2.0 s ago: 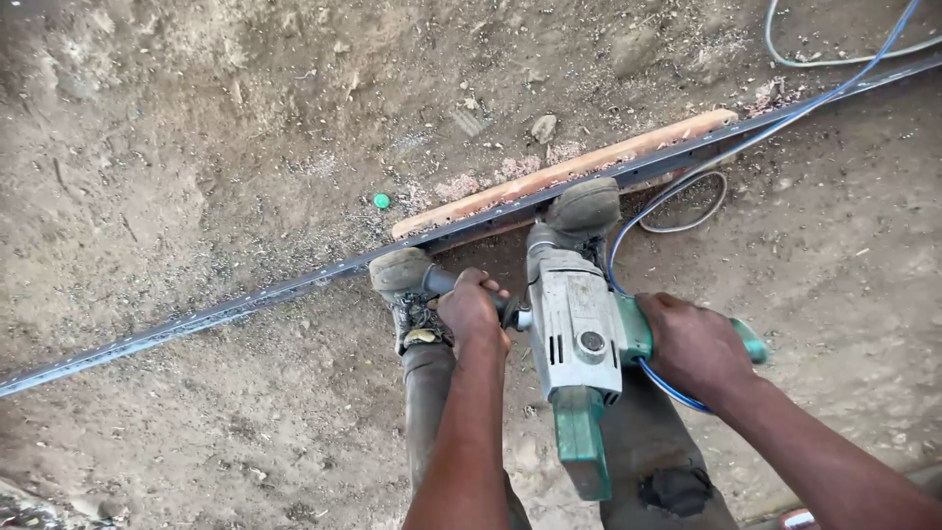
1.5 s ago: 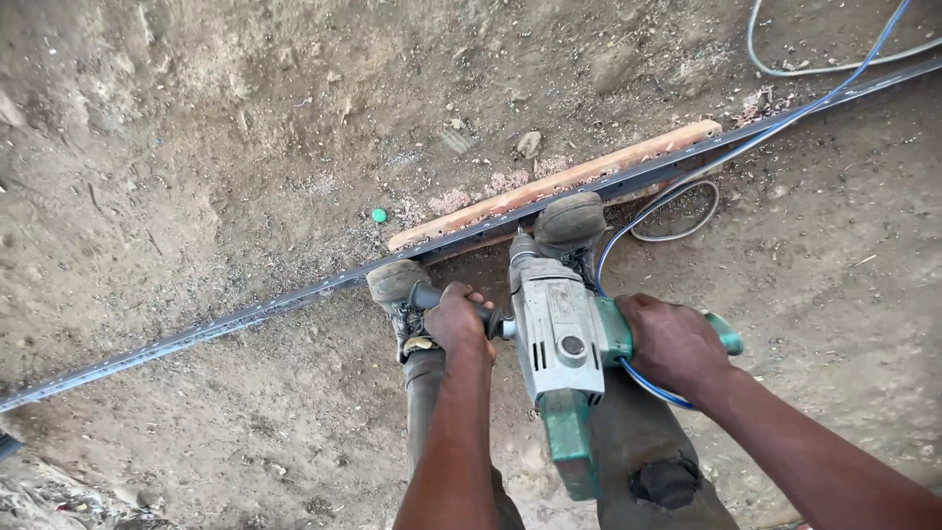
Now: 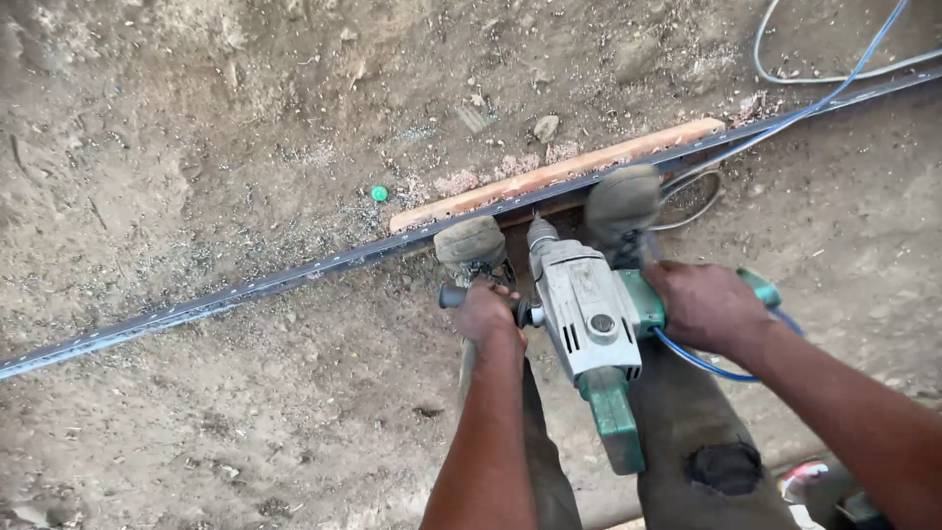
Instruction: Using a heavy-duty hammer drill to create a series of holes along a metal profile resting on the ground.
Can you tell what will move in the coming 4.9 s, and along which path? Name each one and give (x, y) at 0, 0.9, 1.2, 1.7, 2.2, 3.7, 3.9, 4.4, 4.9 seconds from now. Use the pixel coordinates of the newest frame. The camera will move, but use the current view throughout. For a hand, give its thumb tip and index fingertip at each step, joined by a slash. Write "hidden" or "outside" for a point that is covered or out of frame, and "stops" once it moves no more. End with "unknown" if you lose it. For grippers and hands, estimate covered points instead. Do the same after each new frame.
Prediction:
green and silver hammer drill: (587, 317) (593, 328) (580, 320) (592, 324) (592, 320) (581, 313) (580, 308) (571, 303) (633, 320)
left hand: (488, 290)/(496, 290) (493, 290)/(488, 290) (490, 282)/(494, 285) (488, 293)/(508, 301) (489, 289)/(510, 296) (474, 298)/(486, 297) (479, 289)/(486, 288) (481, 284)/(486, 285) (534, 273)/(535, 275)
right hand: (669, 312)/(660, 291) (671, 322)/(653, 291) (667, 314)/(654, 291) (671, 306)/(658, 288) (671, 302)/(664, 286) (669, 287)/(661, 273) (670, 289)/(658, 269) (669, 297)/(653, 279) (714, 325)/(703, 305)

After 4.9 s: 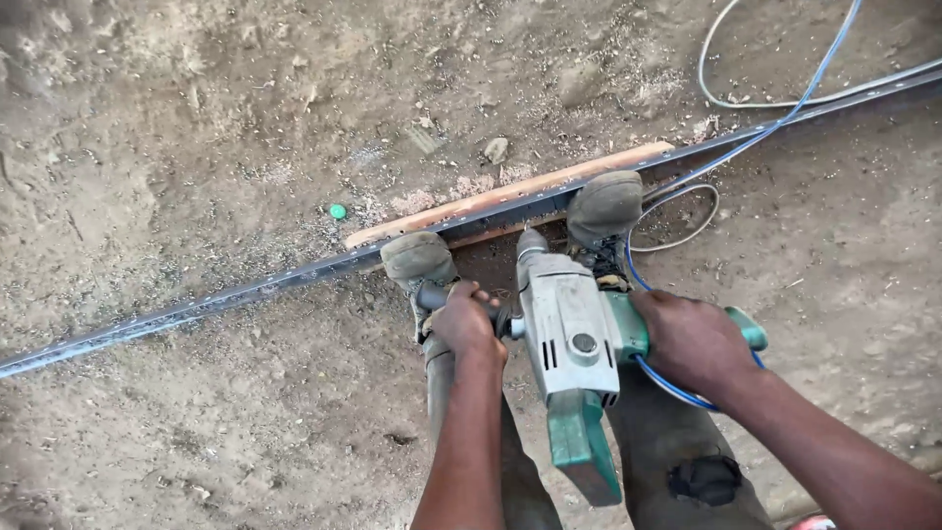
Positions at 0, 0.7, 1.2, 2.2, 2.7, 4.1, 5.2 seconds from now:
green and silver hammer drill: (570, 336) (583, 333) (581, 321) (584, 316) (593, 312) (596, 357) (503, 411)
left hand: (473, 286)/(475, 288) (480, 288)/(478, 299) (472, 299)/(479, 307) (483, 299)/(485, 300) (487, 306)/(493, 303) (492, 319)/(487, 333) (432, 434)/(424, 450)
right hand: (652, 343)/(642, 322) (665, 318)/(655, 303) (670, 296)/(662, 286) (670, 292)/(668, 283) (671, 287)/(668, 272) (708, 340)/(678, 324) unknown

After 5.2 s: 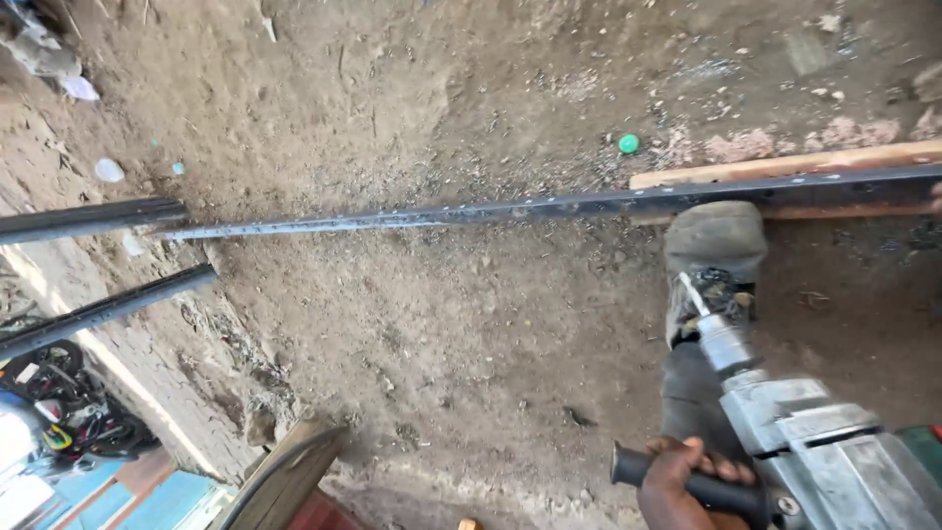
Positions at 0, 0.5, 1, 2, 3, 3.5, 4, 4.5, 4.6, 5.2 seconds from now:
green and silver hammer drill: (839, 464) (796, 492) (801, 497) (811, 507) outside (936, 413) (918, 351) (909, 336) (894, 362) (928, 351)
long perforated metal angle profile: (630, 202) (630, 195) (622, 185) (609, 192) (597, 196) stops
left hand: (698, 444)/(684, 459) (638, 465)/(623, 466) unknown

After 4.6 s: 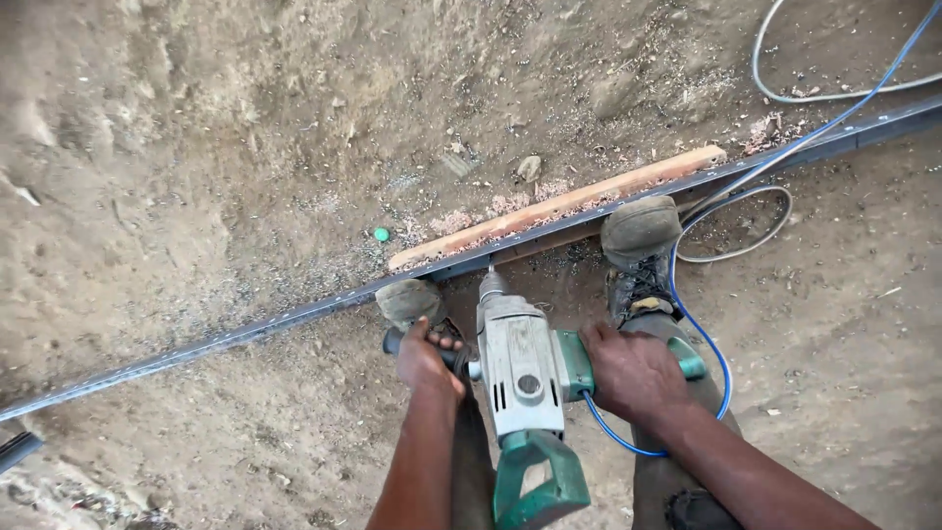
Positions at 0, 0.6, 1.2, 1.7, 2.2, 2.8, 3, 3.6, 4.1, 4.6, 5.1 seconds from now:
green and silver hammer drill: (523, 374) (537, 361) (524, 371) (533, 370) (510, 347) (520, 362) (505, 390) (471, 392) (472, 393) (479, 390) (469, 386)
left hand: (421, 320)/(428, 335) (440, 330)/(445, 339) (442, 340)/(443, 349) (442, 338)/(440, 345) (446, 333)/(444, 347) (447, 326)/(443, 337) (426, 340)/(422, 352) (388, 348)/(385, 362) (388, 348)/(386, 362) (395, 353)/(390, 364) (396, 353)/(389, 363)
right hand: (606, 377)/(594, 350) (609, 352)/(599, 334) (608, 357)/(596, 336) (599, 349)/(592, 332) (597, 336)/(592, 331) (600, 369)/(586, 342) (582, 389)/(571, 366) (545, 393)/(533, 368) (547, 395)/(536, 368) (552, 376)/(542, 358) (542, 368)/(534, 355)

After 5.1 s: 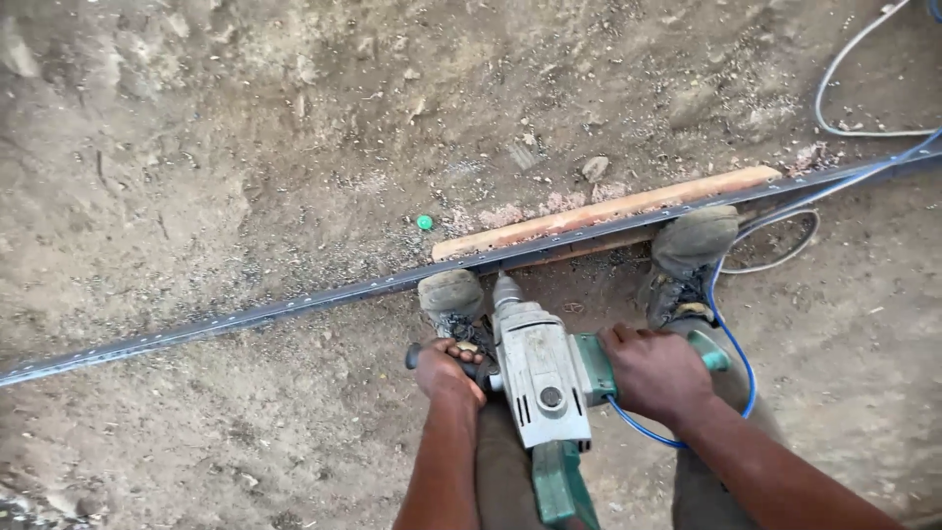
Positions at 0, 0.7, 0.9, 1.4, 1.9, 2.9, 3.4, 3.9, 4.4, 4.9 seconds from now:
green and silver hammer drill: (540, 383) (533, 377) (544, 372) (532, 358) (566, 372) (655, 363) (670, 352) (668, 345) (662, 363) (665, 354)
left hand: (449, 347)/(446, 357) (453, 340)/(453, 350) (455, 340)/(454, 350) (447, 343)/(459, 349) (451, 328)/(451, 341) (553, 301)/(552, 310) (566, 304)/(577, 313) (555, 306)/(566, 316) (542, 317)/(558, 329) (545, 322)/(557, 331)
right hand: (624, 366)/(615, 353) (620, 358)/(614, 348) (627, 359)/(619, 352) (625, 338)/(624, 339) (624, 370)/(615, 356) (736, 378)/(719, 353) (744, 363)/(723, 337) (743, 355)/(732, 330) (744, 344)/(737, 318) (751, 335)/(746, 318)

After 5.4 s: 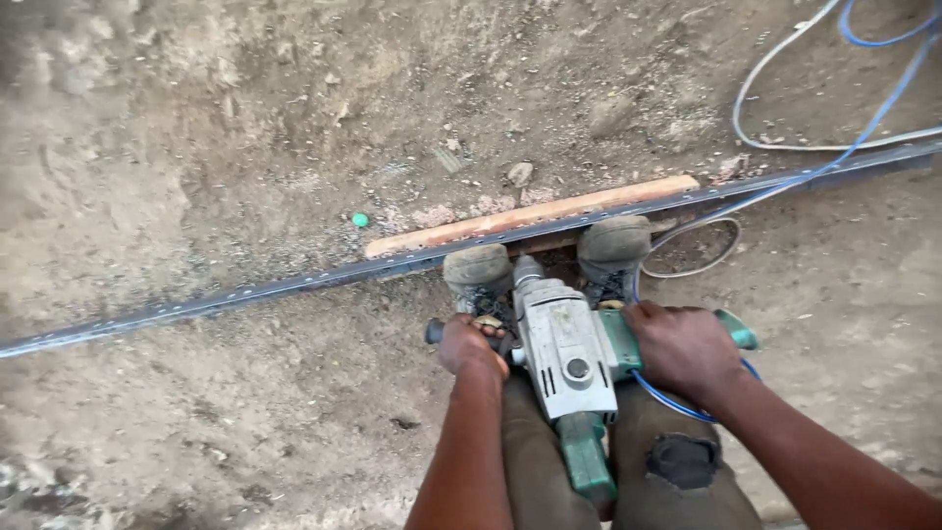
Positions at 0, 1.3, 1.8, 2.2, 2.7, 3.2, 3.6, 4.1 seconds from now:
green and silver hammer drill: (567, 356) (562, 339) (585, 407) (610, 365) (604, 364) (611, 333) (624, 304) (634, 350)
left hand: (464, 320)/(468, 329) (476, 318)/(475, 323) (487, 340)/(482, 352) (518, 302)/(515, 309) (516, 296)/(513, 301) (510, 294)/(509, 296) (514, 292)/(511, 290) (526, 317)/(535, 327)
right hand: (640, 346)/(636, 330) (647, 326)/(635, 307) (661, 420)/(647, 382) (682, 384)/(673, 356) (679, 376)/(672, 354) (686, 330)/(689, 328) (704, 298)/(691, 284) (719, 351)/(708, 322)

